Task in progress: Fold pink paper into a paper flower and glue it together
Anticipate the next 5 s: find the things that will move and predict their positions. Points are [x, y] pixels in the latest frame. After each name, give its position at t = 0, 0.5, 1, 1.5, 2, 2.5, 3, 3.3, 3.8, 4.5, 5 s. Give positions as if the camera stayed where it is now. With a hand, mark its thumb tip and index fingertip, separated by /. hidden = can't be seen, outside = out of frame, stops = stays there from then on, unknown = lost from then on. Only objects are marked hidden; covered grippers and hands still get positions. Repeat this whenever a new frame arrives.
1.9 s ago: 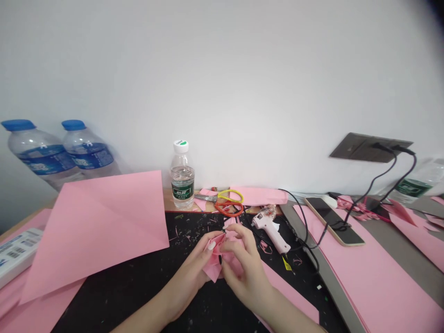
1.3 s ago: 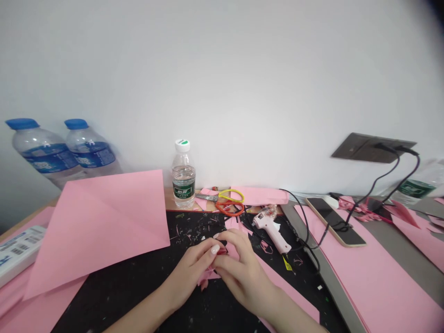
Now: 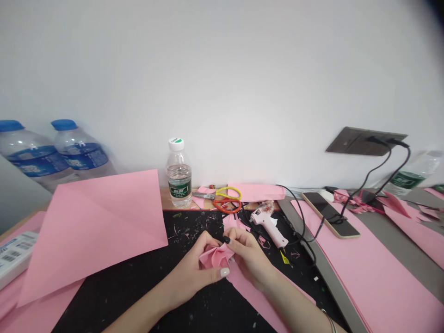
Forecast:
left hand: [228, 268]/[220, 256] [229, 270]/[221, 257] [229, 271]/[220, 256] [227, 275]/[220, 256] [226, 277]/[221, 256] [225, 261]/[219, 248] [225, 265]/[219, 257] [223, 267]/[220, 260] [221, 266]/[219, 259] [223, 263]/[218, 254] [223, 261]/[219, 248]
right hand: [227, 240]/[234, 249] [228, 239]/[237, 249] [227, 239]/[232, 246] [227, 242]/[228, 244] [227, 244]/[231, 247] [228, 238]/[229, 246] [227, 245]/[240, 259] [228, 248]/[241, 259] [228, 244]/[241, 262] [227, 239]/[236, 253] [227, 234]/[238, 249]

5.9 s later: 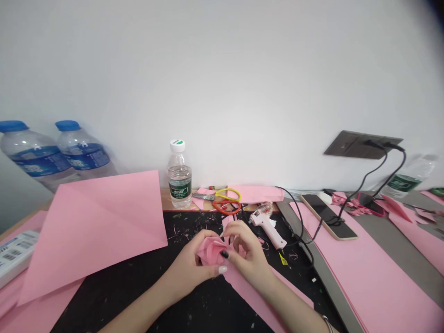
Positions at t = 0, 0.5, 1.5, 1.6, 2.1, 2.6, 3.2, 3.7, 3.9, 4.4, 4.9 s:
pink folded paper flower: [212, 252] [215, 260] [217, 262] [217, 262] [216, 263] [216, 261] [216, 267] [220, 281] [221, 282] [218, 293] [220, 283]
left hand: [226, 269]/[221, 243] [224, 274]/[220, 255] [229, 282]/[222, 257] [229, 281]/[222, 256] [227, 279]/[222, 256] [227, 274]/[220, 257] [227, 281]/[217, 262] [225, 294]/[219, 271] [223, 297]/[221, 272] [224, 302]/[219, 275] [223, 297]/[219, 270]
right hand: [222, 250]/[222, 239] [223, 246]/[223, 248] [223, 245]/[231, 256] [223, 245]/[231, 255] [219, 254]/[218, 251] [222, 243]/[226, 250] [225, 249]/[236, 261] [223, 253]/[239, 265] [224, 252]/[239, 266] [225, 268]/[234, 276] [223, 253]/[237, 266]

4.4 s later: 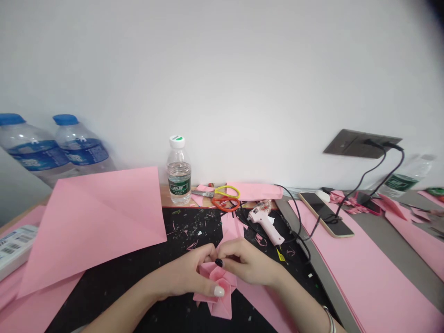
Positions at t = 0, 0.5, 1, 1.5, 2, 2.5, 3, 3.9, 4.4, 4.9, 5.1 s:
pink folded paper flower: [216, 287] [218, 277] [220, 275] [218, 270] [218, 269] [216, 257] [217, 245] [215, 250] [215, 250] [216, 264] [220, 269]
left hand: [222, 296]/[218, 269] [221, 290]/[217, 265] [220, 293]/[214, 263] [223, 285]/[215, 261] [222, 288]/[215, 261] [223, 276]/[220, 242] [221, 256]/[218, 237] [219, 247]/[219, 233] [224, 262]/[223, 244] [225, 275]/[218, 258] [225, 277]/[220, 261]
right hand: [223, 262]/[232, 270] [222, 248]/[236, 261] [223, 243]/[233, 260] [224, 241]/[235, 255] [220, 241]/[231, 255] [222, 240]/[236, 254] [229, 229]/[238, 244] [228, 230]/[234, 244] [229, 234]/[236, 243] [225, 244]/[238, 255] [223, 245]/[238, 256]

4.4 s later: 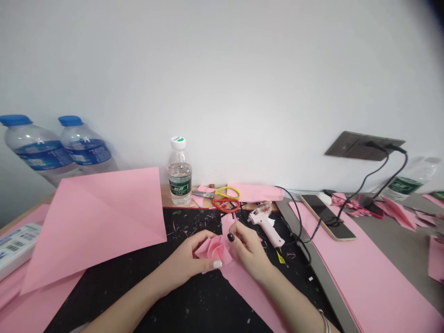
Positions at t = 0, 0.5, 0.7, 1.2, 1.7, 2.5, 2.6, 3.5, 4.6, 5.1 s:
pink folded paper flower: [214, 251] [215, 265] [218, 270] [218, 269] [217, 269] [217, 265] [217, 265] [214, 257] stops
left hand: [223, 264]/[222, 246] [224, 277]/[217, 260] [223, 278]/[219, 263] [220, 279]/[219, 262] [217, 279]/[217, 263] [215, 272]/[216, 260] [215, 272]/[218, 260] [222, 269]/[215, 250] [220, 278]/[221, 255] unknown
right hand: [228, 235]/[235, 245] [224, 245]/[237, 257] [223, 246]/[237, 258] [225, 243]/[235, 258] [227, 243]/[235, 261] [230, 240]/[237, 259] [230, 240]/[237, 258] [219, 245]/[218, 249] [219, 241]/[225, 250] unknown

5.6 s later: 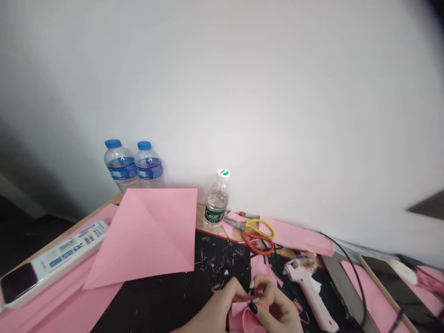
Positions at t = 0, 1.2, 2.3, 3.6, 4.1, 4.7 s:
pink folded paper flower: [244, 319] outside outside [235, 279] [234, 277] [234, 282]
pale pink hot glue gun: [307, 288] [307, 288] [307, 288] [328, 267] [283, 293] [278, 289]
left hand: outside/[244, 309] outside/[245, 322] outside [244, 288]/[237, 259] [244, 291]/[239, 262] [247, 297]/[241, 268]
right hand: [254, 304]/[259, 315] [254, 310]/[272, 332] [260, 326]/outside [314, 280]/[310, 271] [280, 311]/[272, 301] [277, 303]/[272, 301]

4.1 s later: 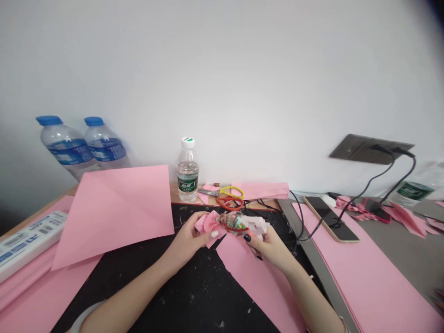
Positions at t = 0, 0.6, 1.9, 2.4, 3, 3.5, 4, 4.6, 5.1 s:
pink folded paper flower: [209, 225] [209, 227] [210, 226] [209, 225] [218, 232] [222, 237] [223, 244] [224, 248] [222, 250]
pale pink hot glue gun: [246, 224] [244, 224] [243, 226] [253, 215] [259, 221] stops
left hand: [217, 230]/[213, 214] [219, 233]/[215, 218] [218, 232]/[214, 219] [216, 228]/[210, 214] [223, 241]/[218, 219] [212, 229]/[220, 223] [217, 237]/[228, 231] [222, 242]/[229, 249] [221, 248]/[225, 249]
right hand: [244, 234]/[240, 234] [243, 233]/[241, 235] [244, 235]/[250, 240] [258, 222]/[256, 210] [237, 238]/[236, 233] [234, 234]/[236, 242] [232, 237]/[234, 246] [230, 240]/[236, 248] [228, 242]/[233, 248]

